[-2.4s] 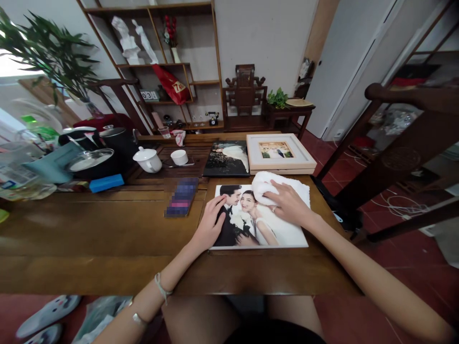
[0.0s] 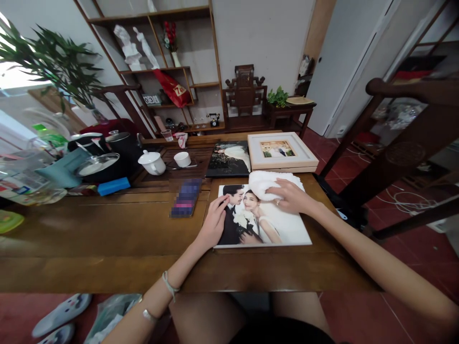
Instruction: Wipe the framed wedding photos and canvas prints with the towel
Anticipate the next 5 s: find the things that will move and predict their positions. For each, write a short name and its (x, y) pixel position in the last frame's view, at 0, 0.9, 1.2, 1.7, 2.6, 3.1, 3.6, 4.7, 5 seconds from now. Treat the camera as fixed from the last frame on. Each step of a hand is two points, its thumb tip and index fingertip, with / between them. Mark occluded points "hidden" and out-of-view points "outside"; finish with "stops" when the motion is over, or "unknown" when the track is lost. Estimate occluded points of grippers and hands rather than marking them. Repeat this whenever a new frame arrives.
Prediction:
white towel: (276, 187) (272, 189) (262, 247) (269, 191) (260, 208) (256, 237) (254, 218) (266, 188) (272, 209)
right hand: (279, 200)/(265, 196) (268, 205)/(256, 201) (267, 271)/(254, 270) (261, 210)/(250, 205) (262, 231)/(246, 226) (246, 263)/(235, 259) (236, 241)/(229, 232) (265, 198)/(250, 193) (272, 231)/(255, 228)

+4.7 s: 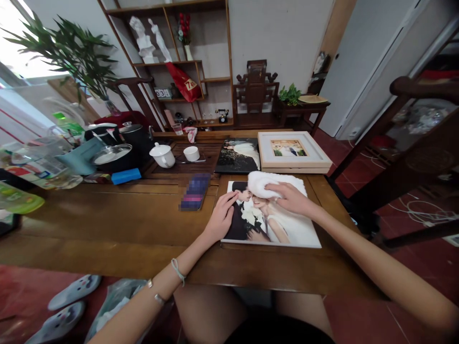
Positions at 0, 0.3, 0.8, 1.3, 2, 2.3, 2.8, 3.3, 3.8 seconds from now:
white towel: (276, 186) (282, 208) (273, 188) (269, 216) (275, 226) (293, 185) (289, 221) (286, 225) (288, 185)
right hand: (275, 196)/(260, 190) (281, 230)/(263, 225) (265, 206)/(254, 201) (274, 239)/(259, 235) (283, 248)/(268, 245) (292, 202)/(281, 197) (295, 243)/(279, 240) (291, 249)/(275, 247) (284, 203)/(271, 198)

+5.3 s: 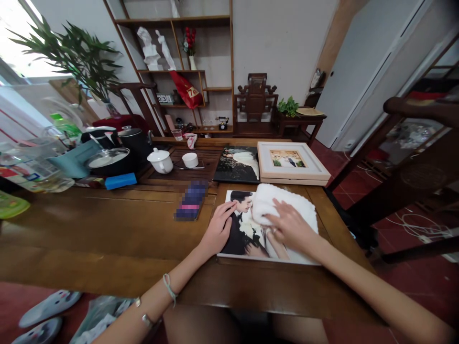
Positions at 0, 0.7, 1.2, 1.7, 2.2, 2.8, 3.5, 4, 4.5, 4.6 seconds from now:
white towel: (284, 207) (270, 221) (284, 212) (274, 247) (246, 192) (266, 219) (267, 219) (273, 201) (268, 266) (266, 242)
right hand: (275, 230)/(261, 220) (251, 243)/(241, 231) (278, 231)/(264, 222) (282, 272)/(263, 269) (238, 199)/(231, 197) (274, 243)/(254, 240) (264, 245)/(248, 239) (268, 218)/(255, 212) (271, 294)/(251, 288) (274, 271)/(255, 266)

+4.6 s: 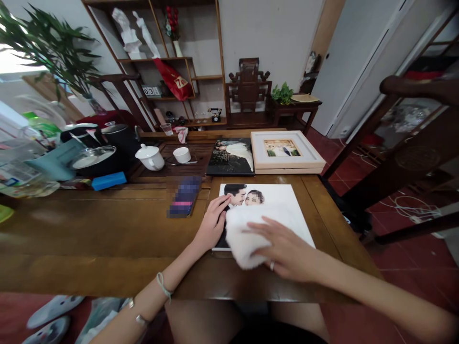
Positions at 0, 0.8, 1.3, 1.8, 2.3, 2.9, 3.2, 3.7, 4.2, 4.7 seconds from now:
white towel: (260, 234) (263, 243) (282, 198) (282, 200) (286, 229) (278, 192) (266, 249) (281, 194) (263, 216) (258, 241)
right hand: (269, 262)/(249, 259) (272, 267)/(257, 267) (281, 217)/(269, 214) (283, 217)/(271, 214) (287, 255)/(279, 256) (274, 209)/(264, 206) (267, 274)/(258, 274) (272, 211)/(259, 202) (252, 242)/(240, 233) (253, 270)/(239, 264)

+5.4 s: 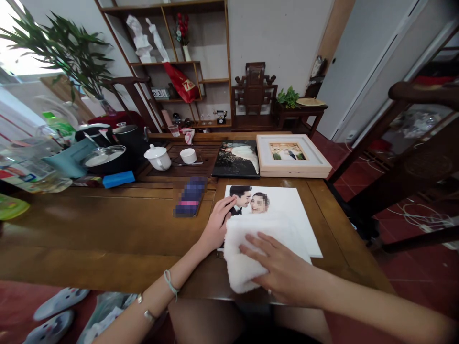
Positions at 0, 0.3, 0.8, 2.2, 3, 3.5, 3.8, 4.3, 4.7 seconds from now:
white towel: (264, 251) (271, 201) (256, 188) (286, 259) (290, 239) (290, 190) (284, 227) (290, 194) (268, 245)
right hand: (263, 278)/(250, 276) (269, 216)/(258, 214) (254, 198)/(246, 196) (287, 289)/(269, 281) (282, 269)/(268, 263) (288, 205)/(277, 201) (285, 253)/(270, 250) (286, 211)/(275, 205) (268, 273)/(251, 266)

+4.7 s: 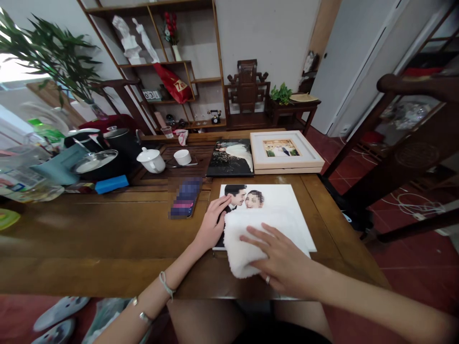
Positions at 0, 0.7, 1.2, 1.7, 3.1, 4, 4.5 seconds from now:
white towel: (263, 242) (258, 241) (270, 189) (259, 226) (259, 226) (258, 213) (272, 230)
right hand: (263, 269)/(245, 264) (250, 271)/(234, 263) (259, 206)/(251, 201) (258, 251)/(243, 245) (262, 252)/(247, 248) (260, 236)/(250, 231) (260, 256)/(253, 248)

